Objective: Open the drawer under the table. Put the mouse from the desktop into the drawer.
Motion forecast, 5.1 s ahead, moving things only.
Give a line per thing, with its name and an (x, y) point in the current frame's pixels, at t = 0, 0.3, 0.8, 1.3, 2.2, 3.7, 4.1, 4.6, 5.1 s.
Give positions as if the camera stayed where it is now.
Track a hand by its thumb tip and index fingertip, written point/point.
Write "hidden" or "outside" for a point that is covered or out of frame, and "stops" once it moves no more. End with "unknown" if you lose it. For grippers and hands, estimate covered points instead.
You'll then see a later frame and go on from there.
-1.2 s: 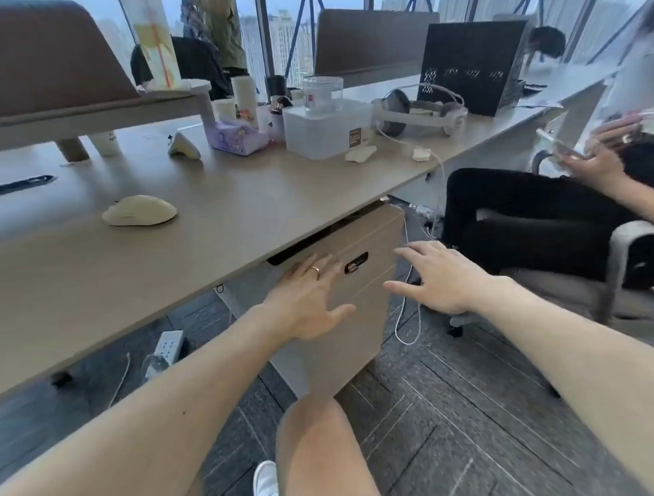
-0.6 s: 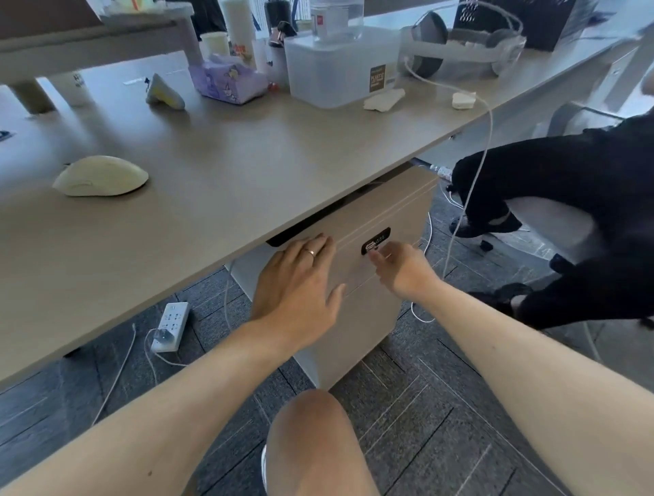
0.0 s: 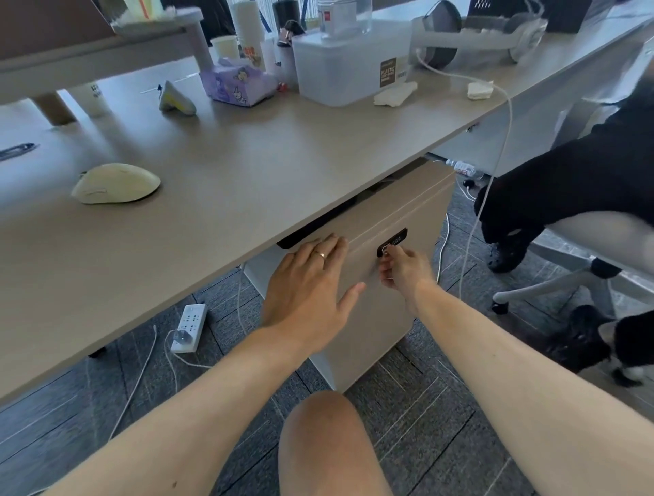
cream computer mouse: (116, 184) (116, 184) (116, 184) (116, 184) (116, 184) (356, 147) (441, 214) (402, 266) (389, 283)
light wooden drawer: (388, 245) (422, 274) (459, 308) (462, 309) (435, 311) stops
small metal drawer key: (386, 251) (430, 282) (506, 332) (510, 335) hidden (500, 330) (500, 330) (500, 330) hidden
left hand: (359, 279)/(340, 239) (376, 277)/(343, 234) (397, 315)/(345, 232) (396, 312)/(350, 236) (89, 247)/(87, 220) (214, 256)/(196, 207) (382, 296)/(344, 222) (390, 306)/(339, 232) (387, 307)/(339, 234)
right hand: (389, 252)/(384, 257) (432, 284)/(424, 288) (502, 332)/(489, 336) (512, 327)/(496, 338) (147, 210)/(161, 191) (362, 174)/(351, 130) (429, 235)/(441, 176) (413, 287)/(407, 241) (392, 301)/(391, 259)

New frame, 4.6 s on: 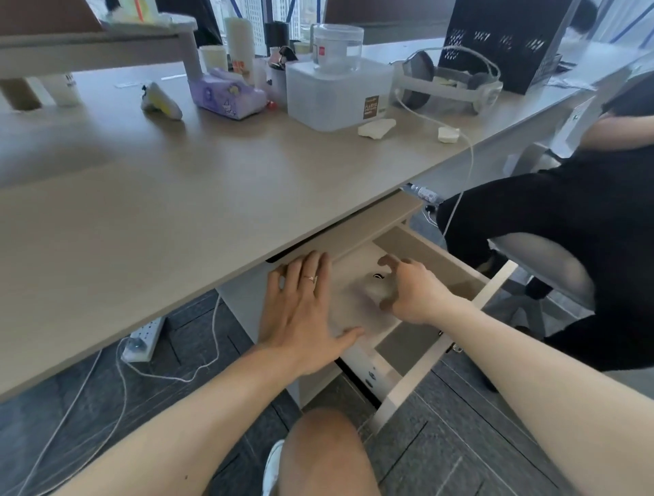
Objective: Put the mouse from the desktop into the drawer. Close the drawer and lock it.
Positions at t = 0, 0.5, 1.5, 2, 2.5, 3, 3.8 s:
cream computer mouse: (379, 287) (365, 301) (386, 326) (386, 326) (386, 326) hidden hidden
light wooden drawer: (414, 327) (414, 327) (414, 327) (426, 325) (396, 302) (375, 270) (361, 260)
left hand: (367, 323)/(323, 252) (363, 324)/(322, 253) (365, 330)/(328, 249) (380, 345)/(325, 254) (384, 345)/(328, 256) (315, 317)/(318, 271) (300, 289)/(314, 275)
right hand: (385, 306)/(381, 263) (364, 318)/(364, 278) (416, 325)/(425, 268) (420, 334)/(452, 310) (382, 301)/(424, 278) (359, 272)/(391, 254) (348, 274)/(373, 249)

